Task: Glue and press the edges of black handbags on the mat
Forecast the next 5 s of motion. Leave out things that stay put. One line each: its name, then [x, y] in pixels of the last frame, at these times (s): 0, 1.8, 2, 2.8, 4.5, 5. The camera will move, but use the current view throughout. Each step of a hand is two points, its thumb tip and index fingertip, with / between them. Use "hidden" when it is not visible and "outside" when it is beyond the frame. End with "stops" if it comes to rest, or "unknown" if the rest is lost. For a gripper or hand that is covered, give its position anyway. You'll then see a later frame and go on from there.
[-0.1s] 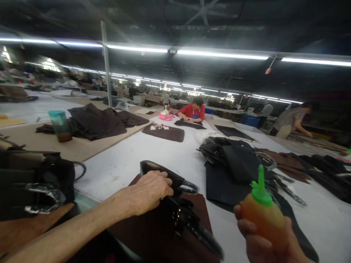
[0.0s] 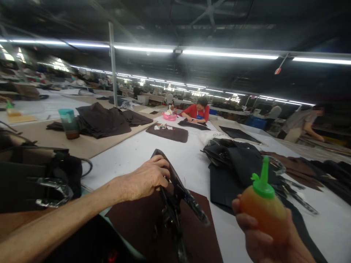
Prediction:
amber glue squeeze bottle with green nozzle: hidden hidden hidden [185, 163] [183, 187] [181, 182]
black handbag with gold clasp and wrapped handles: [171, 197] hidden hidden [155, 197] stops

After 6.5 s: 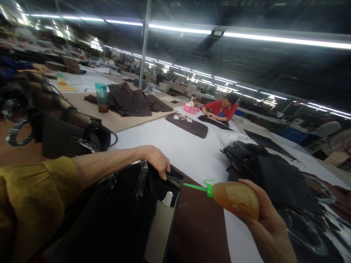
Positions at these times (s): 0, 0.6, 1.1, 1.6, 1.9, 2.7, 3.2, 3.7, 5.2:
amber glue squeeze bottle with green nozzle: [234, 198] [225, 200] [226, 201] [225, 203] [224, 205] [223, 210] [220, 223] [215, 242] [221, 209]
black handbag with gold clasp and wrapped handles: [134, 218] [133, 220] [133, 219] [131, 220] [130, 223] [130, 224] [133, 223] [133, 226] [166, 167]
left hand: [164, 182]/[165, 184] [163, 181]/[162, 186] [164, 179]/[164, 183] [165, 179]/[165, 183] [165, 180]/[165, 184] [166, 180]/[167, 185] [164, 180]/[165, 183] [164, 180]/[164, 184] [177, 159]/[180, 156]
right hand: [233, 200]/[240, 182] [226, 204]/[232, 185] [226, 204]/[232, 186] [223, 206]/[228, 189] [223, 207]/[228, 190] [222, 212]/[227, 194] [220, 230]/[224, 206] [213, 249]/[217, 221] [223, 209]/[223, 198]

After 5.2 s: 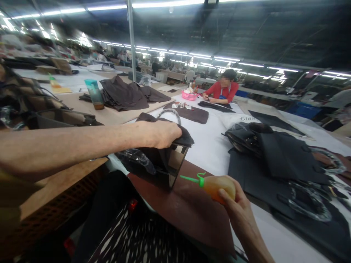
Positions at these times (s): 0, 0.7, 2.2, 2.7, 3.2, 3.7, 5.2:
amber glue squeeze bottle with green nozzle: [218, 188] [203, 175] [202, 189] [203, 192] [203, 197] [203, 208] [204, 235]
black handbag with gold clasp and wrapped handles: [159, 153] [154, 164] [145, 183] [143, 186] [142, 188] [142, 191] [140, 190]
left hand: [169, 144]/[173, 141] [168, 154]/[170, 153] [156, 173]/[166, 167] [154, 175]/[162, 172] [153, 177]/[164, 172] [153, 177]/[163, 172] [153, 178]/[165, 169]
right hand: [220, 187]/[222, 178] [203, 177]/[208, 167] [205, 187]/[204, 180] [204, 190]/[204, 183] [204, 195]/[205, 187] [204, 206]/[204, 195] [208, 228]/[201, 222]

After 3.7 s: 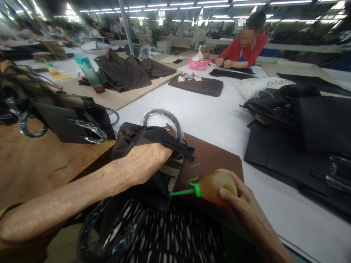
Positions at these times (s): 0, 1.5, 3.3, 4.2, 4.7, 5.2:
amber glue squeeze bottle with green nozzle: [217, 188] [219, 214] hidden outside [271, 111] [247, 109]
black handbag with gold clasp and wrapped handles: [148, 172] [146, 171] [158, 139] [180, 116] [191, 157] [191, 159]
left hand: [160, 158]/[169, 152] [160, 159]/[172, 149] [171, 130]/[173, 128] [197, 137]/[194, 143] [187, 186]/[190, 185] [209, 214]/[202, 189]
right hand: [218, 186]/[218, 174] [224, 209]/[214, 200] unknown

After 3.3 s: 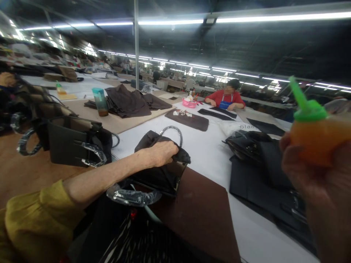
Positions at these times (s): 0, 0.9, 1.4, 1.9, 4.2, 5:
amber glue squeeze bottle with green nozzle: [317, 139] [313, 209] [237, 154] [224, 150] [212, 151] [214, 148]
black handbag with gold clasp and wrapped handles: [159, 167] [179, 149] [185, 186] [187, 186] [176, 195] [185, 181]
left hand: [171, 159]/[172, 157] [192, 168]/[189, 172] [181, 217]/[184, 216] [202, 238]/[197, 214] [181, 185]/[178, 181] [176, 161]/[167, 152]
right hand: outside/[337, 127] [328, 221]/[308, 197] [248, 153]/[233, 148] [235, 148]/[226, 143] [222, 145]/[216, 143] [225, 144]/[217, 142]

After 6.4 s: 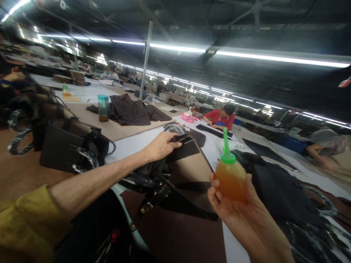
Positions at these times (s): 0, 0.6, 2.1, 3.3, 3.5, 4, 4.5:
amber glue squeeze bottle with green nozzle: [231, 179] [251, 224] [231, 222] [225, 222] [223, 224] [219, 243] [210, 262]
black handbag with gold clasp and wrapped handles: [173, 179] [143, 223] [134, 229] [135, 228] [133, 228] [135, 226] [137, 222]
left hand: [181, 145]/[181, 147] [175, 182]/[176, 183] [170, 192]/[170, 191] stops
right hand: [244, 172]/[223, 167] [251, 227]/[254, 207] [231, 226]/[239, 207] [225, 223]/[231, 207] [224, 227]/[230, 209] [217, 249]/[223, 224] outside/[215, 241]

